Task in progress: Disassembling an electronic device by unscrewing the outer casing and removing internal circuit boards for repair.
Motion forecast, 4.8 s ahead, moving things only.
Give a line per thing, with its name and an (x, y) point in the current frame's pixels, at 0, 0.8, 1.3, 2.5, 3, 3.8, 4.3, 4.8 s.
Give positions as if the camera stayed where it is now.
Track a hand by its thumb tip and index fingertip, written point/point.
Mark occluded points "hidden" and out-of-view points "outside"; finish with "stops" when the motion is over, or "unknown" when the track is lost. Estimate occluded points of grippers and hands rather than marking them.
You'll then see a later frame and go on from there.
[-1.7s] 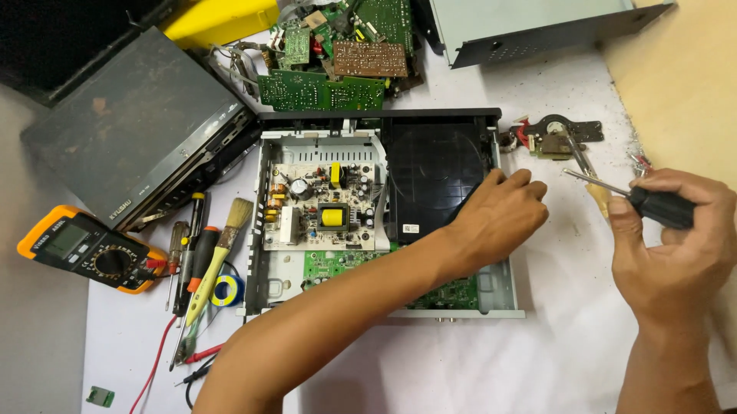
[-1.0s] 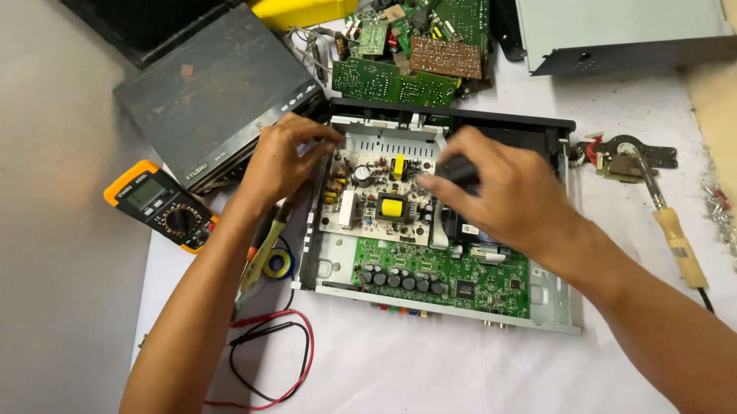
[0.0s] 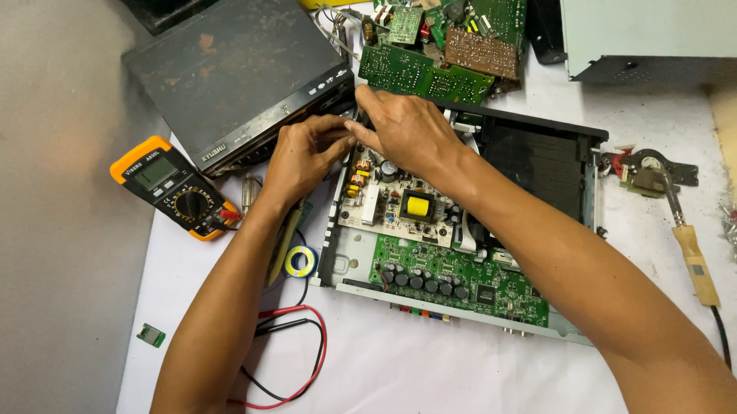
black-handled screwdriver: (363, 117) (349, 95) (349, 94) (362, 93) (486, 151) outside outside (574, 256)
left hand: (357, 143)/(358, 125) (346, 142)/(350, 116) (348, 141)/(348, 124) (340, 156)/(347, 141) (355, 147)/(364, 141) (580, 263)/(581, 257) (629, 284)/(618, 274) (400, 236)/(407, 191)
right hand: (349, 117)/(359, 110) (355, 140)/(340, 132) (337, 145)/(354, 113) (355, 137)/(346, 131) (481, 177)/(460, 160) outside (728, 295)/outside (577, 269)/(555, 240)

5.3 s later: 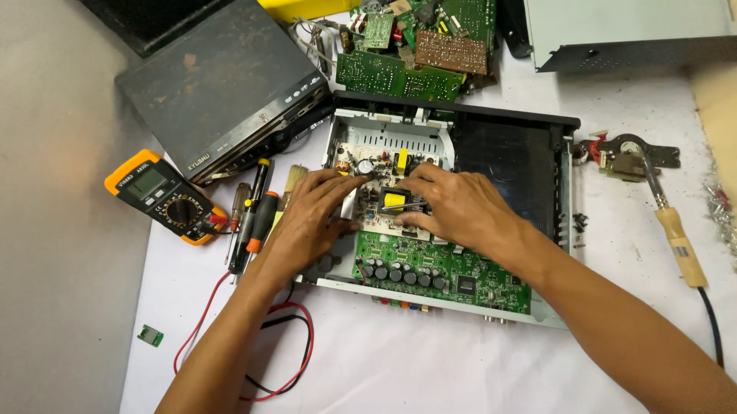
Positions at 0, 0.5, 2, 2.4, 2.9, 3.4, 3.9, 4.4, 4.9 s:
black-handled screwdriver: (412, 205) (414, 206) (413, 199) (416, 198) (423, 181) (433, 187) (497, 142) (470, 163) (480, 160)
cream power supply board with yellow transformer: (385, 193) (387, 194) (388, 194) (390, 192) (386, 182) (376, 182) (354, 191) (354, 182) (365, 177)
left hand: (354, 224)/(369, 178) (343, 220)/(366, 174) (339, 215)/(367, 180) (345, 215)/(367, 180) (357, 207)/(358, 162) (267, 155)/(339, 141) (321, 171)/(326, 151) (318, 166)/(323, 146) (334, 167)/(327, 143)
right hand: (401, 217)/(403, 186) (400, 217)/(403, 188) (399, 214)/(403, 189) (401, 215)/(405, 188) (401, 201)/(408, 176) (402, 214)/(408, 176) (474, 140)/(458, 153) (451, 164)/(447, 164) (460, 156)/(455, 162)

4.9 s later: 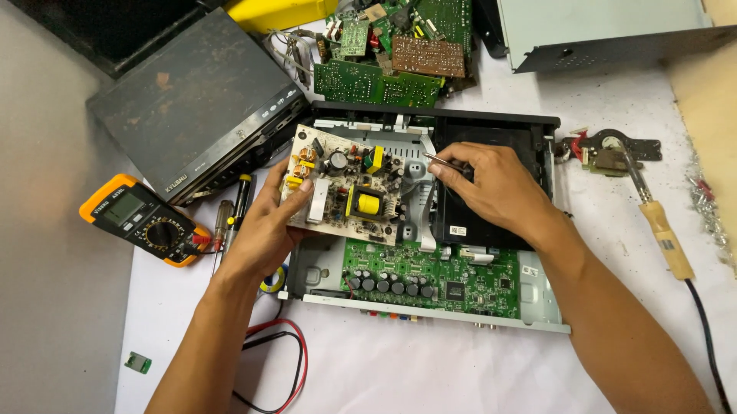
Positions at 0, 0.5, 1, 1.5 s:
black-handled screwdriver: (457, 167) (458, 168) (462, 174) (542, 207)
left hand: (309, 183)/(303, 157) (318, 179)/(307, 155) (313, 182)/(294, 167) (406, 233)/(408, 202)
right hand: (437, 164)/(433, 169) (438, 166)/(437, 172) (449, 181)/(442, 168) (531, 211)/(529, 192)

